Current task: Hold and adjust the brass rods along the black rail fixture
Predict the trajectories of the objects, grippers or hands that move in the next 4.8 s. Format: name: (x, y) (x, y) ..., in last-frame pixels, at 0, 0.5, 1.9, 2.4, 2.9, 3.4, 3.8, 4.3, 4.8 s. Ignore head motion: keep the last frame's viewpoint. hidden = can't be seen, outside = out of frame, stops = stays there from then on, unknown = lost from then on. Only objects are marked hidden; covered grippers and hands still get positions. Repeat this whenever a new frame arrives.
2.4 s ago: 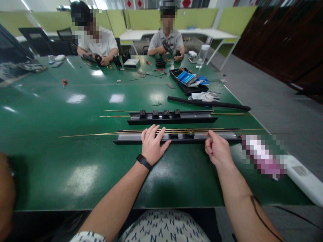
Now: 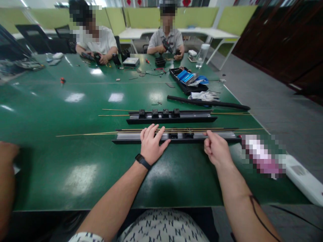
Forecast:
long thin brass rod: (177, 131) (172, 131) (163, 131) (160, 130) (157, 130) (155, 130) (152, 131) (150, 130) (149, 131)

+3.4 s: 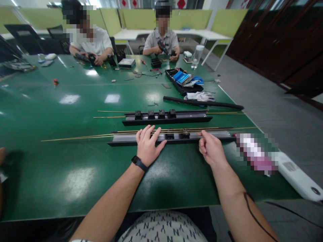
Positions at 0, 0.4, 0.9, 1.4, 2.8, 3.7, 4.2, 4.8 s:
long thin brass rod: (151, 131) (148, 132) (147, 132) (146, 132) (144, 132) stops

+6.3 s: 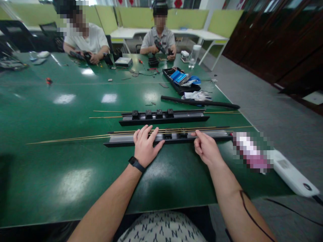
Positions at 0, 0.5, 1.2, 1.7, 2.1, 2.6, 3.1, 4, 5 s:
long thin brass rod: (135, 133) (133, 133) (132, 134) stops

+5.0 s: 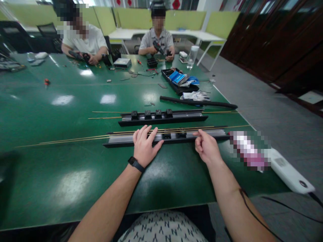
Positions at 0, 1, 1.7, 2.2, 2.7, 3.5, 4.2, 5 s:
long thin brass rod: (128, 134) (131, 133) (133, 133) (135, 133) (137, 133) (140, 133) (143, 132) (146, 132)

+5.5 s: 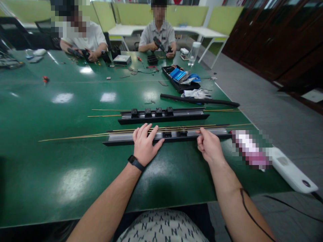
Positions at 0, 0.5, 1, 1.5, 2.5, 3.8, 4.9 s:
long thin brass rod: (147, 130) (148, 130) (150, 130) (152, 130) (154, 130) (160, 129) (165, 129)

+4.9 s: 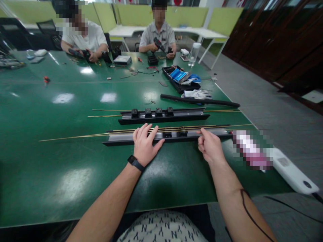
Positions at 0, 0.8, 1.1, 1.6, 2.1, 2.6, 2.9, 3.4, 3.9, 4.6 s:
long thin brass rod: (166, 129) (170, 128) (172, 128) (174, 129) (176, 129) (178, 128) (181, 128) (183, 128) (186, 128) (189, 128)

